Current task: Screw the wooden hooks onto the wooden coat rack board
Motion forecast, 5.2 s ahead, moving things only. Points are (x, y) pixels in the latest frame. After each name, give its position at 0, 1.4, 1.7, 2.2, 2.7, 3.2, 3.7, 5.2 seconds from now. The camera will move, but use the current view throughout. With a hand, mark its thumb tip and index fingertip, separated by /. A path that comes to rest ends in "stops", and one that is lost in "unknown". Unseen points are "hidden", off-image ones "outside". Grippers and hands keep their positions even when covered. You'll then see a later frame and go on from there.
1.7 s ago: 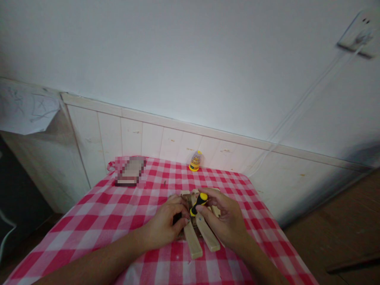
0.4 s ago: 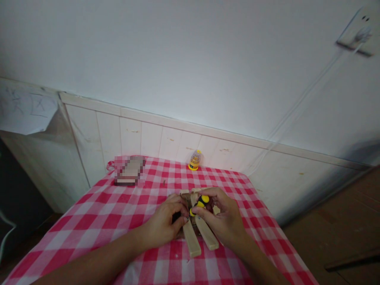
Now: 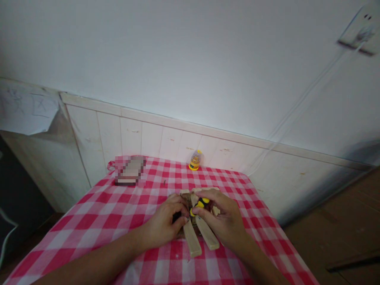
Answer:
yellow and black screwdriver: (200, 205) (200, 203) (202, 202) (201, 197) (200, 198) stops
small metal screw: hidden (188, 219) (190, 215) (191, 207) (189, 208) stops
right hand: (195, 205)/(194, 196) (197, 204)/(196, 193) (201, 204)/(198, 194) (196, 201)/(196, 190) stops

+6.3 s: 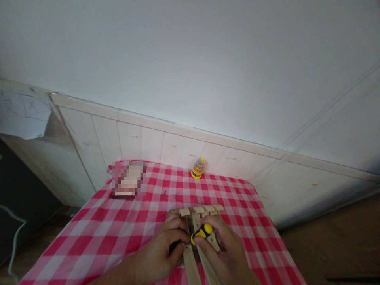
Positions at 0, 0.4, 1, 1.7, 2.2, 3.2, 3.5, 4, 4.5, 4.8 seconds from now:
right hand: (200, 234)/(199, 224) (198, 234)/(197, 222) (204, 241)/(195, 223) (200, 238)/(196, 227) (200, 237)/(197, 228) (203, 241)/(194, 224) (203, 239)/(195, 222) (198, 239)/(195, 226) (197, 237)/(195, 223) (203, 241)/(194, 225)

